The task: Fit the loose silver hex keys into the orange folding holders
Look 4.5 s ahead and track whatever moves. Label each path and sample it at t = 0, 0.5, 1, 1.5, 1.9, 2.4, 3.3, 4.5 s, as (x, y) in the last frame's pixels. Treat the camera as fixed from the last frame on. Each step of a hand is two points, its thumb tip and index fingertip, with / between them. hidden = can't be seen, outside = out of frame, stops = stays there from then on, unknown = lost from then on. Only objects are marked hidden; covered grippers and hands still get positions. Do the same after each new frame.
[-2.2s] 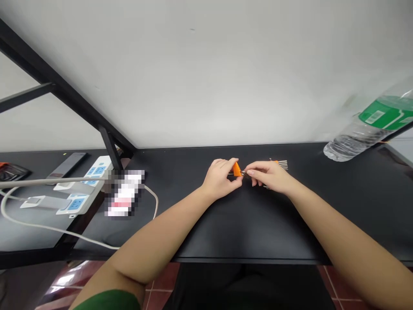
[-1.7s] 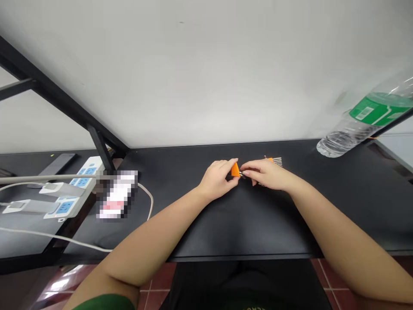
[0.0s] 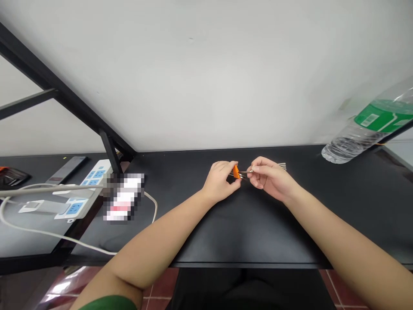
silver hex key: hidden (262, 186) (256, 181) (248, 174) (248, 170) (244, 173) hidden hidden
right hand: (251, 168)/(255, 170) (257, 173)/(258, 177) (261, 187)/(261, 188) (253, 168)/(249, 163) (252, 170)/(246, 166) (243, 172)/(242, 174) (281, 182)/(284, 184) (253, 173)/(246, 175)

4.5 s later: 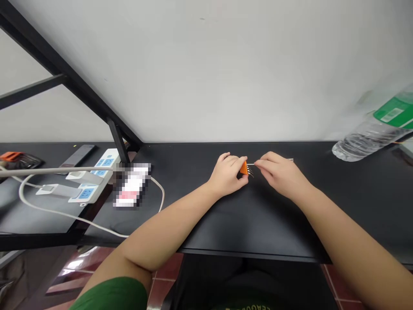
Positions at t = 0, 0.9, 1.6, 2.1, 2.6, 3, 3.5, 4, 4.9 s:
left hand: (244, 174)/(249, 159) (247, 175)/(249, 161) (249, 176)/(251, 161) (243, 172)/(247, 158) (244, 173)/(250, 159) (246, 174)/(252, 162) (248, 177)/(254, 162) (249, 176)/(253, 161) (252, 177)/(252, 156)
right hand: (260, 166)/(253, 168) (254, 164)/(253, 166) (252, 166)/(256, 173) (276, 187)/(276, 190) (261, 171)/(258, 171) (257, 169)/(255, 172) (253, 165)/(261, 167) (258, 161)/(262, 167) (251, 166)/(254, 170)

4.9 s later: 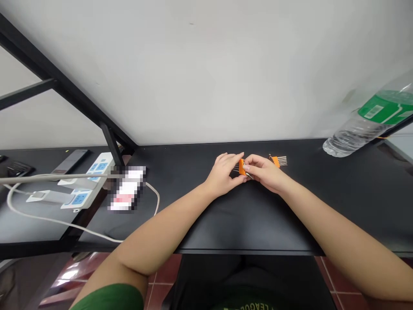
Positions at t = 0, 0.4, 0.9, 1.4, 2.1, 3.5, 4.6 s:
small silver hex key: hidden hidden hidden (258, 157) (246, 162) stops
left hand: (246, 176)/(246, 156) (243, 176)/(246, 161) (241, 174)/(243, 160) (242, 176)/(246, 162) (245, 178)/(248, 165) stops
right hand: (244, 165)/(247, 169) (260, 170)/(261, 172) (288, 185)/(286, 187) (259, 163)/(257, 157) (254, 162)/(247, 163) (256, 166)/(245, 168) (248, 170)/(247, 169)

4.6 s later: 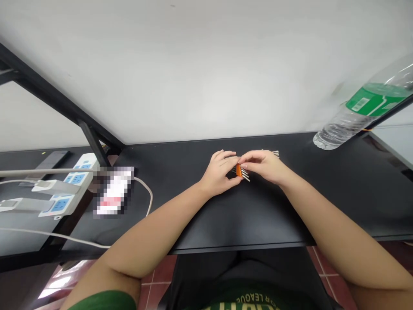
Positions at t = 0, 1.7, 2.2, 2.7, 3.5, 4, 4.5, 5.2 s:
orange hex key holder: (239, 171) (221, 152) stops
orange hex key holder: (272, 156) (272, 156) (272, 156) (272, 156) (252, 158) (239, 159) (234, 158) (232, 158)

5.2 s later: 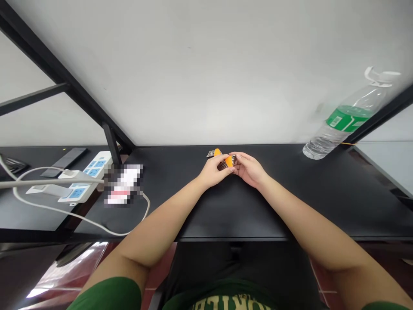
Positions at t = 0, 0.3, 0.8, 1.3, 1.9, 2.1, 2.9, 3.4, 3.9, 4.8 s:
orange hex key holder: (229, 161) (230, 165) (230, 167) (219, 166) (225, 171) (222, 172) (217, 166) (220, 166) (224, 169) (218, 164)
left hand: (235, 168)/(234, 159) (236, 173)/(233, 167) (235, 175)/(232, 171) (224, 175)/(218, 171) (229, 180)/(225, 175) (225, 181)/(221, 176) (222, 175)/(215, 171) (224, 175)/(217, 171) (227, 178)/(220, 174) (222, 173)/(216, 170)
right hand: (236, 155)/(233, 156) (234, 158)/(235, 162) (233, 162)/(233, 165) (241, 158)/(238, 162) (230, 170)/(228, 169) (230, 172)/(225, 168) (236, 165)/(238, 165) (242, 166)/(239, 165) (230, 170)/(230, 174) (241, 169)/(239, 165)

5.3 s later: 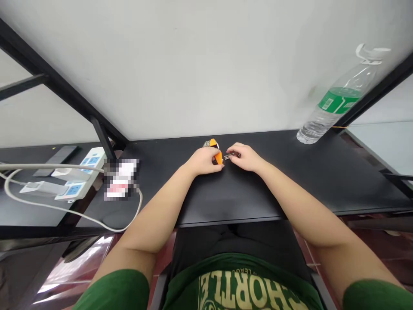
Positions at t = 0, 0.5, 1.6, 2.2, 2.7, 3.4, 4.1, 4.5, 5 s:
orange hex key holder: (219, 158) (214, 159) (206, 157) (210, 158) (214, 158) stops
long silver hex key: (230, 156) (230, 156) (230, 156) (230, 156) (230, 156) (230, 156) (230, 156) (231, 156) (224, 148)
left hand: (222, 167)/(216, 163) (218, 167)/(211, 164) (211, 165)/(203, 163) (215, 165)/(208, 163) (218, 165)/(212, 163) (221, 169)/(216, 166) (220, 164)/(218, 156) (219, 164)/(218, 155) (220, 164)/(217, 158)
right hand: (231, 157)/(227, 155) (232, 159)/(234, 162) (228, 160)/(235, 166) (240, 152)/(236, 152) (235, 152)/(237, 152) (233, 152)/(227, 156) (243, 153)/(239, 153) (241, 156)/(239, 157) (234, 149)/(230, 149)

